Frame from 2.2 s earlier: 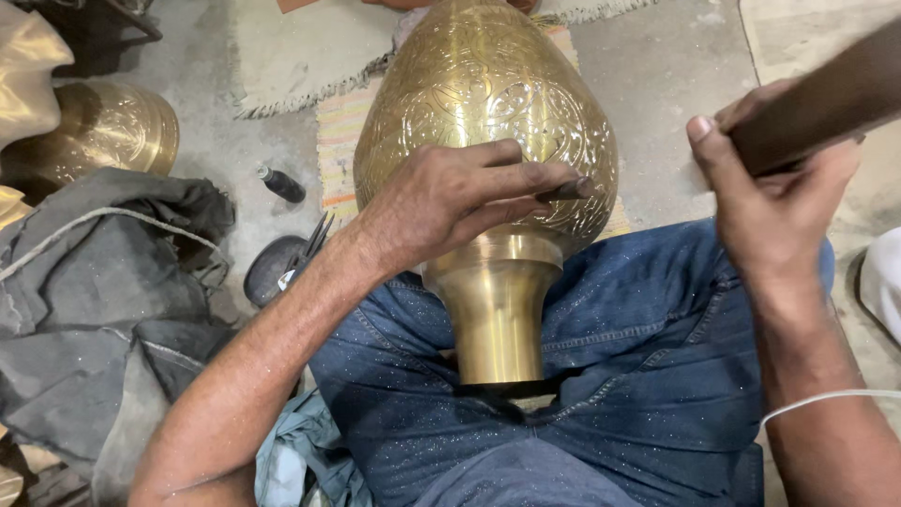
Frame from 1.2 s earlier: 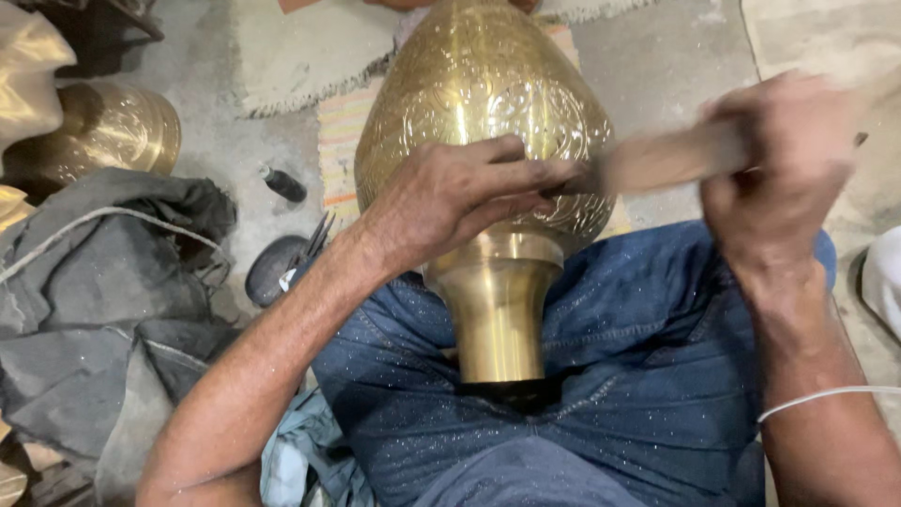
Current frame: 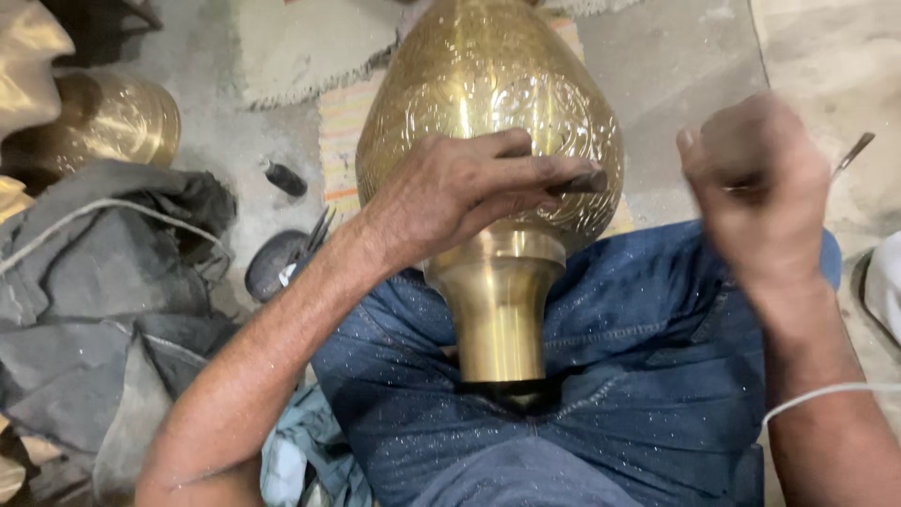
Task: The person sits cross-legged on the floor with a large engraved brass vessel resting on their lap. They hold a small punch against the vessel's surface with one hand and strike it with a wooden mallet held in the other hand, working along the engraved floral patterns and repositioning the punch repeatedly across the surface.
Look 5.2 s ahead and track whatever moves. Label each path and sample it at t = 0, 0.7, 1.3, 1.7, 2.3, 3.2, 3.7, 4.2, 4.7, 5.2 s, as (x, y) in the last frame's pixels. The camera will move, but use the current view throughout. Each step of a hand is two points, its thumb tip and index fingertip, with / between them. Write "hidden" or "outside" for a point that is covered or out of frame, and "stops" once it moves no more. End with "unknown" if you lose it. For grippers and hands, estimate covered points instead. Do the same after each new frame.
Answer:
small metal punch: (574, 183) (387, 62) (557, 169) (566, 172) (570, 167) (567, 165) (571, 164) (571, 162) (572, 153) (568, 147)
wooden mallet stick: (746, 141) (695, 115) (693, 116) (688, 139) (717, 142) (674, 144) (743, 117) (782, 85) (775, 76) (827, 83)
left hand: (544, 209)/(593, 166) (412, 81)/(392, 25) (535, 200)/(564, 158) (539, 204)/(577, 161) (538, 199)/(568, 151) (546, 192)/(572, 157) (545, 195)/(572, 148) (544, 192)/(575, 145) (547, 187)/(573, 143) (544, 182)/(573, 132)
right hand: (693, 149)/(716, 146) (693, 144)/(722, 126) (677, 147)/(706, 113) (698, 130)/(724, 124) (713, 141)/(731, 136) (683, 149)/(708, 142) (685, 145)/(696, 147) (690, 137)/(707, 140) (684, 128)/(709, 127) (705, 116)/(731, 106)

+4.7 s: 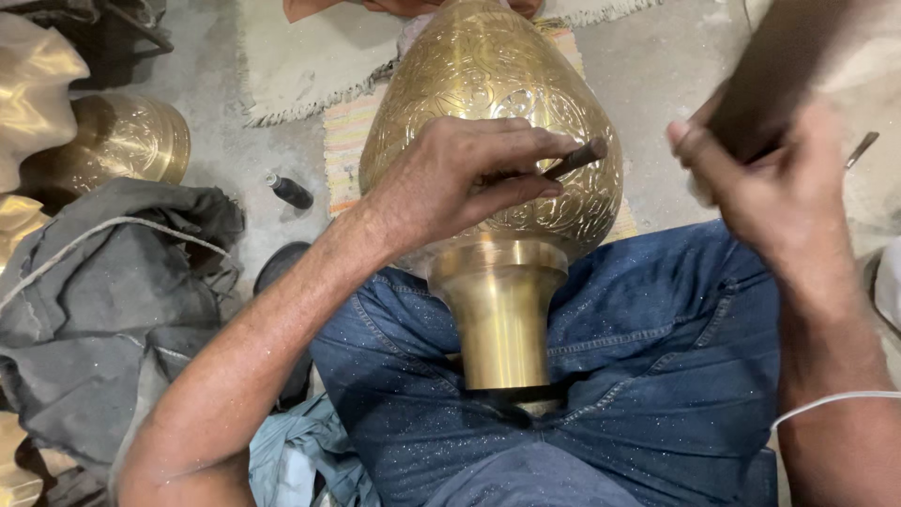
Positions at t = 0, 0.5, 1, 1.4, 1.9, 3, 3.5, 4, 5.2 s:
small metal punch: (572, 162) (567, 156) (567, 154) (556, 160) (552, 160) (571, 147) stops
wooden mallet stick: (771, 82) (823, 88) (764, 88) (686, 129) (676, 128) (703, 106) (687, 114) stops
left hand: (548, 196)/(572, 152) (545, 192)/(571, 142) (545, 185)/(566, 141) (546, 184)/(568, 141) (543, 182)/(555, 139) (549, 185)/(569, 137) (546, 183)/(570, 133) (544, 187)/(569, 142) (556, 181)/(575, 137)
right hand: (683, 134)/(708, 133) (703, 122)/(728, 113) (687, 137)/(708, 137) (708, 128)/(733, 107) (697, 138)/(723, 120) (698, 130)/(724, 115) (699, 127)/(728, 109) (678, 135)/(703, 125) (706, 118)/(739, 112)

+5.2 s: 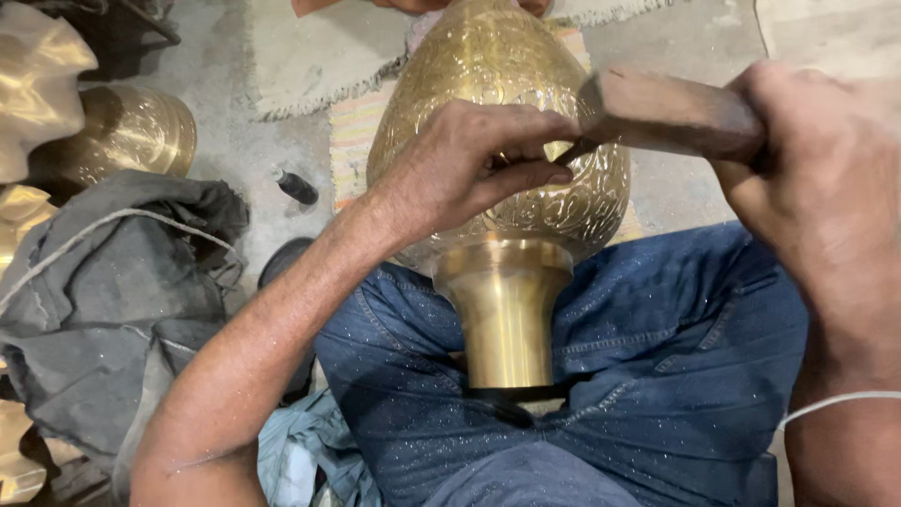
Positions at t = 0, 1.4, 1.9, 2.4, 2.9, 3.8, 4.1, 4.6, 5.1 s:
small metal punch: (574, 152) (581, 150) (583, 155) (585, 162) (589, 171) (314, 157) (346, 144) (346, 100) (467, 169)
wooden mallet stick: (690, 118) (718, 103) (765, 126) (830, 93) (705, 163) (693, 136) (687, 150) (671, 189) (698, 124)
left hand: (562, 181)/(583, 138) (559, 186)/(588, 135) (552, 188)/(586, 138) (553, 193)/(589, 146) (557, 201)/(592, 160) (328, 153)/(326, 137) (356, 150)/(366, 140) (362, 109)/(370, 101) (484, 184)/(464, 166)
right hand: (714, 121)/(748, 116) (719, 119)/(741, 113) (728, 130)/(747, 131) (716, 146)/(756, 130) (729, 173)/(758, 164) (645, 178)/(659, 123) (638, 189)/(650, 128) (636, 206)/(639, 158) (675, 174)/(711, 114)

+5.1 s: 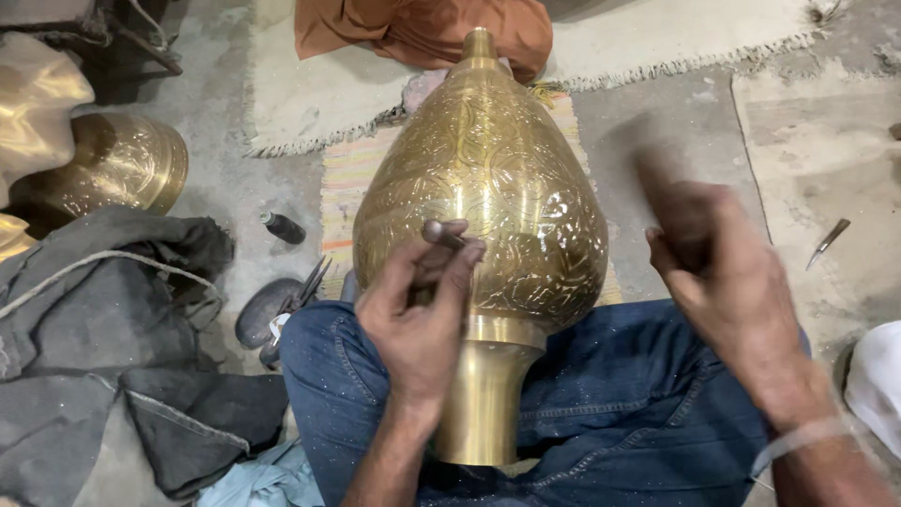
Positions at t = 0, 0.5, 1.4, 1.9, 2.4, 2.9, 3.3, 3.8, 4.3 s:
small metal punch: (450, 238) (469, 246) (477, 277) (476, 259) (482, 257) (479, 250) (478, 255) (481, 262) (482, 265)
wooden mallet stick: (673, 204) (619, 152) (576, 158) (559, 159) (564, 162) (559, 150) (572, 157) (566, 167) (570, 168)
left hand: (466, 253)/(448, 236) (491, 258)/(464, 235) (501, 264)/(479, 241) (495, 259)/(474, 241) (499, 262)/(476, 243) (497, 259)/(475, 235) (496, 262)/(472, 234) (499, 262)/(483, 246) (501, 263)/(484, 241)
right hand: (652, 248)/(686, 196) (642, 161)/(644, 130) (611, 125)/(565, 72) (617, 111)/(597, 85) (621, 128)/(611, 101) (624, 124)/(627, 111) (619, 140)/(617, 112) (617, 139)/(608, 118) (604, 133)/(609, 109)

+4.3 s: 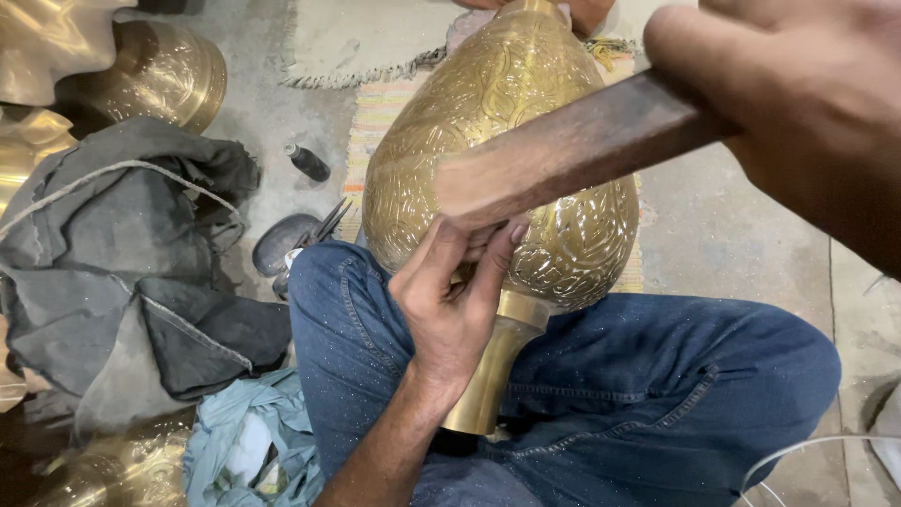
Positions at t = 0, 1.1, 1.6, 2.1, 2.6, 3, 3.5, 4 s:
small metal punch: (493, 230) (490, 217) (483, 238) (481, 240) (479, 243) (485, 225) (482, 242) (486, 235)
wooden mallet stick: (605, 138) (592, 124) (611, 149) (574, 161) (586, 149) (543, 40) (560, 157) (555, 162)
left hand: (512, 231)/(498, 205) (514, 230)/(498, 205) (517, 233)/(501, 225) (499, 246)/(488, 240) (507, 237)/(490, 226) (504, 240)/(486, 210) (506, 238)/(485, 215) (499, 248)/(491, 232)
right hand: (652, 101)/(663, 73) (685, 128)/(686, 99) (653, 112)/(671, 84) (620, 115)/(628, 70) (656, 89)/(622, 42) (636, 123)/(624, 76) (597, 101)/(597, 56) (586, 135)/(584, 85)

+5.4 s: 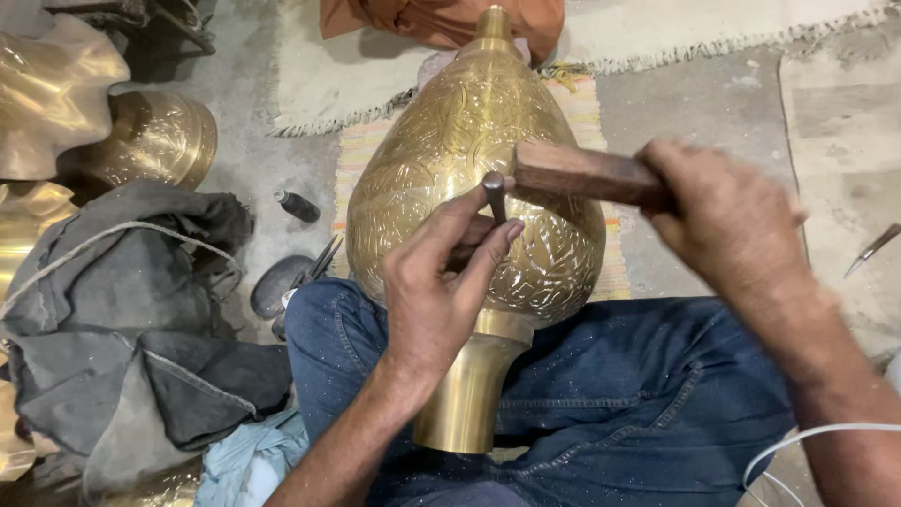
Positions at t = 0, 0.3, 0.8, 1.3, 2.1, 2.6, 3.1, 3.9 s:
small metal punch: (497, 203) (501, 203) (501, 204) (504, 205) (506, 204) (506, 206) (509, 207) (511, 215)
wooden mallet stick: (619, 180) (677, 60) (604, 123) (610, 83) (670, 77) (692, 74) (643, 71) (612, 147)
left hand: (509, 228)/(494, 188) (508, 239)/(497, 183) (512, 237)/(498, 186) (512, 240)/(500, 198) (513, 239)/(498, 194) (513, 240)/(501, 196) (515, 237)/(502, 195) (517, 238)/(509, 206)
right hand: (643, 194)/(657, 170) (682, 99)/(700, 62) (651, 138)/(659, 108) (645, 141)/(656, 100) (631, 149)/(622, 96) (633, 125)/(631, 92) (660, 148)/(675, 121) (655, 147)/(668, 113)

